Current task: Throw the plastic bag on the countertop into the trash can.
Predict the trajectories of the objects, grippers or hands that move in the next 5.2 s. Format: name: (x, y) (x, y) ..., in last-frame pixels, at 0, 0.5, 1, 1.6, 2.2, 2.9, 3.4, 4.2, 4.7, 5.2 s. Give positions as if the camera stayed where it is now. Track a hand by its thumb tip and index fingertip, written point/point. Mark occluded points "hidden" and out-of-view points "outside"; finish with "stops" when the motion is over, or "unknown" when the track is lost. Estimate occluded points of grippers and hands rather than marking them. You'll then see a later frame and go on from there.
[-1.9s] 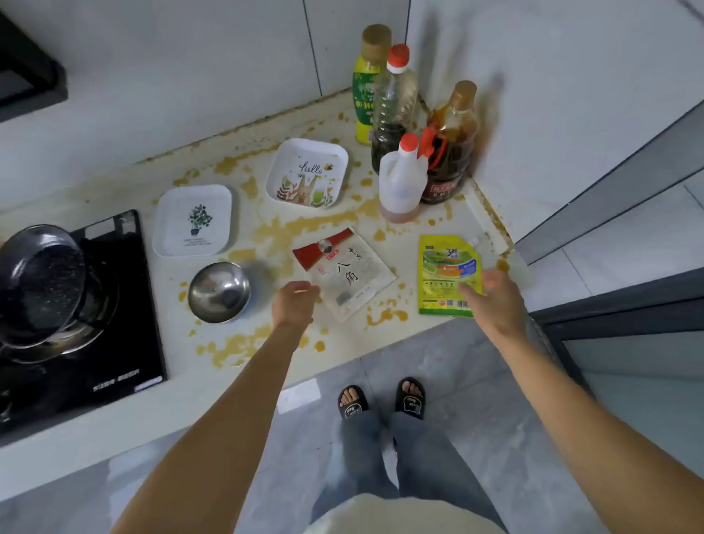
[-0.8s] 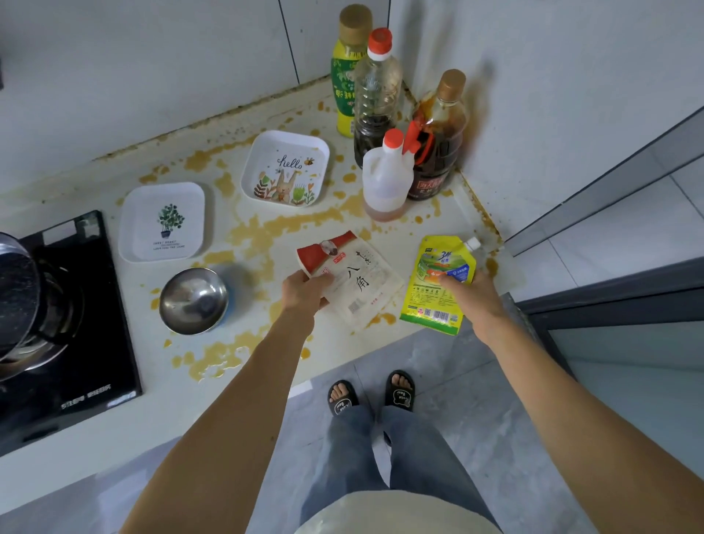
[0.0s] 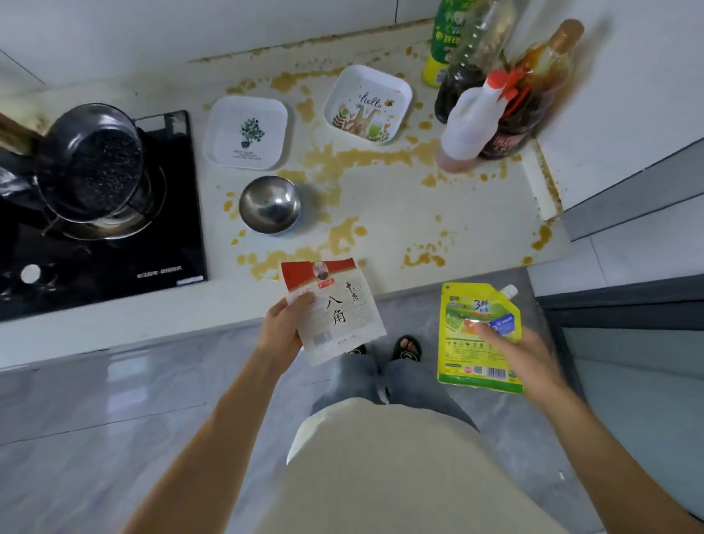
red and white plastic spice bag: (333, 308) (295, 377) (289, 533) outside outside outside outside outside outside outside
yellow-green spouted pouch: (480, 336) (424, 332) (308, 377) (182, 462) outside outside outside outside outside outside
left hand: (313, 301)/(318, 295) (280, 388)/(278, 375) outside outside outside outside outside outside outside outside
right hand: (477, 322)/(477, 318) (412, 331)/(415, 329) (299, 387)/(301, 378) (174, 478)/(182, 462) outside outside outside outside outside outside

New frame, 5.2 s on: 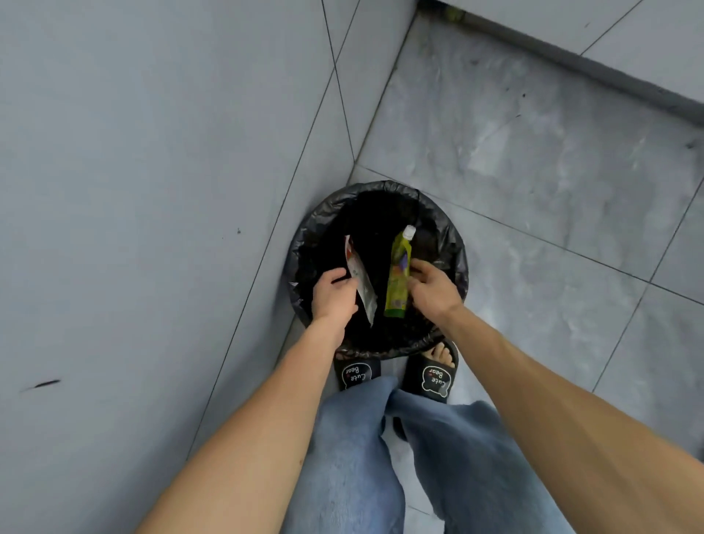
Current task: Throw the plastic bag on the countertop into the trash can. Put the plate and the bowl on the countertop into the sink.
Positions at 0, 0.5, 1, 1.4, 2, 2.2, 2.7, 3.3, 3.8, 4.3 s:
yellow-green spouted pouch: (398, 275) (380, 271) (380, 271) (380, 271) (380, 271) hidden hidden hidden hidden hidden
left hand: (355, 282)/(347, 272) (306, 478)/(314, 468) unknown
right hand: (409, 278)/(405, 265) (585, 502)/(555, 484) unknown

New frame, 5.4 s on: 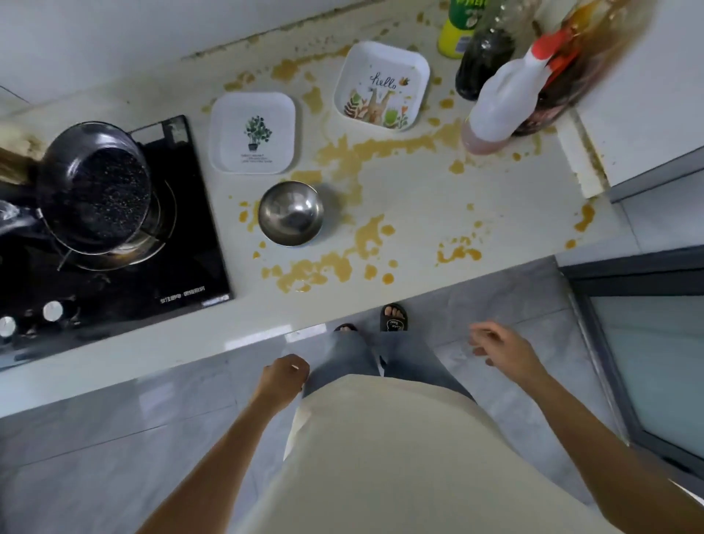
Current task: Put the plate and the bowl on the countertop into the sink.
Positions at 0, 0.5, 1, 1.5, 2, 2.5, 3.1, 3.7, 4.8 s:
white square plate with potted plant print: (253, 132) (253, 132) (253, 132) (255, 136) (255, 113) (362, 85) (377, 88) stops
left hand: (298, 371)/(306, 382) (264, 360)/(272, 358) (212, 172)/(212, 170) (215, 157)/(223, 163) (217, 147)/(224, 143) (313, 101)/(323, 98) (329, 90)/(336, 86) (333, 97)/(341, 94) (275, 231)/(278, 234)
right hand: (475, 333)/(469, 332) (399, 260)/(393, 262) (410, 137)/(413, 131) (390, 122)/(423, 87) (391, 121)/(425, 83) (395, 121)/(428, 79) (396, 127)/(427, 82) (415, 93)/(425, 95) (422, 79)/(432, 90)

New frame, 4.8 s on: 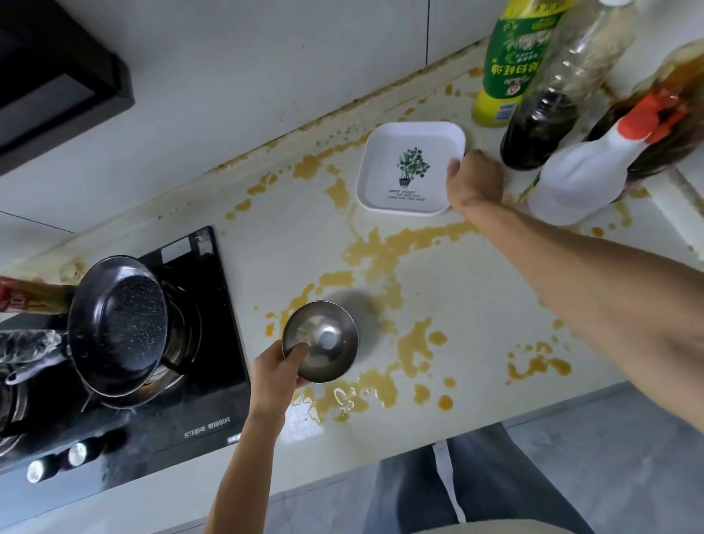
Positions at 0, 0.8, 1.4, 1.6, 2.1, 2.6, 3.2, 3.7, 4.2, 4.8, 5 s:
white square plate with potted plant print: (411, 167) (427, 236) (454, 366) (435, 377) (307, 488) outside outside outside outside outside outside
small steel bowl with blue outside: (320, 341) (293, 370) (277, 441) (272, 483) outside outside outside outside outside outside outside
left hand: (304, 349)/(307, 352) (279, 386)/(291, 371) (259, 471)/(272, 448) (257, 518)/(269, 488) outside outside outside outside outside outside outside
right hand: (459, 158)/(472, 166) (488, 222)/(486, 242) (509, 348)/(504, 369) (477, 348)/(482, 369) (311, 440)/(324, 450) outside outside outside outside outside outside

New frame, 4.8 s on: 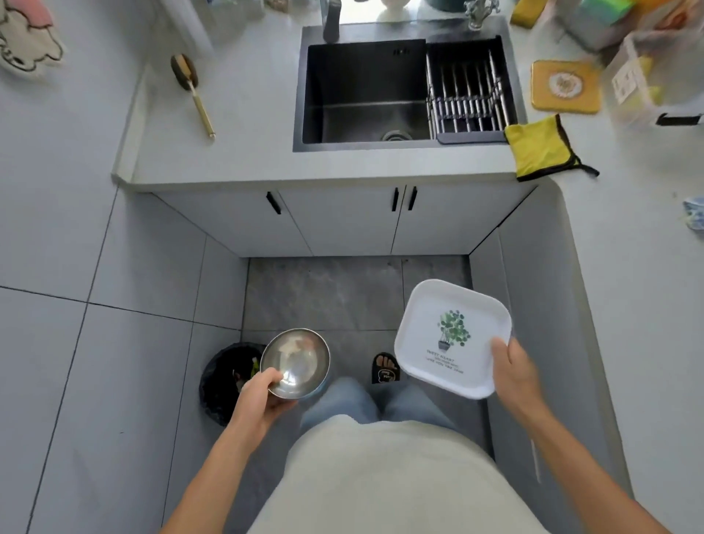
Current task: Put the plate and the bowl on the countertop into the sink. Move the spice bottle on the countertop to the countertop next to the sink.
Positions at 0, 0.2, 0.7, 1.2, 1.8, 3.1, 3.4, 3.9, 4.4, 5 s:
white square plate with potted plant print: (453, 338) (430, 281) (414, 208) (436, 158) (390, 107) (388, 141) stops
small steel bowl with blue outside: (295, 363) (285, 339) (287, 211) (311, 141) (330, 93) (342, 131) stops
left hand: (283, 382)/(287, 379) (273, 357)/(278, 356) (275, 223)/(280, 224) (300, 151)/(308, 155) (323, 101)/(328, 105) (336, 140)/(332, 151) (333, 120)/(337, 124) (330, 151)/(334, 155) (329, 167)/(330, 173) (413, 250)/(401, 249)
right hand: (497, 343)/(485, 351) (471, 281)/(462, 292) (450, 201)/(442, 219) (473, 150)/(462, 161) (420, 95)/(415, 107) (405, 136)/(414, 141) (403, 116)/(397, 120) (440, 145)/(432, 146) (427, 224)/(419, 221) (331, 392)/(321, 384)

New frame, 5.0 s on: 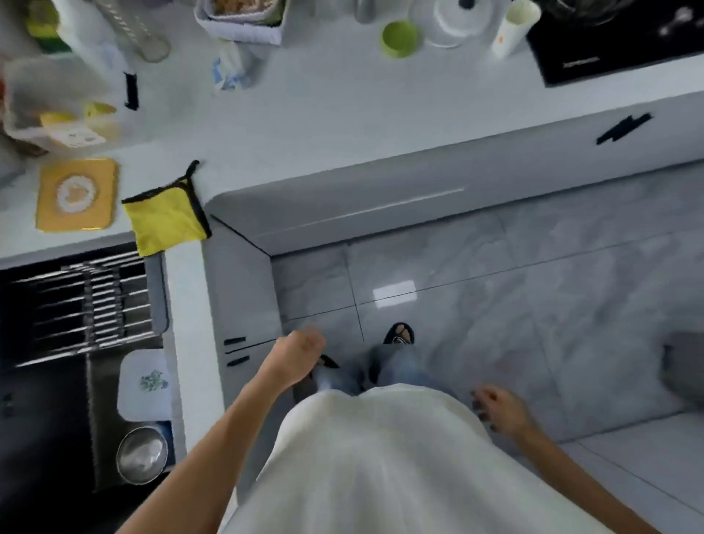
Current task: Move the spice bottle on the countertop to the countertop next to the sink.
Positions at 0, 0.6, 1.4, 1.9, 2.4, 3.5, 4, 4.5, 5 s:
left hand: (316, 342)/(318, 356) (400, 279)/(399, 286) (636, 191)/(628, 198) (665, 187)/(661, 192) outside outside outside outside outside
right hand: (476, 395)/(473, 409) (578, 328)/(569, 329) (627, 372)/(618, 366) outside outside outside outside outside outside

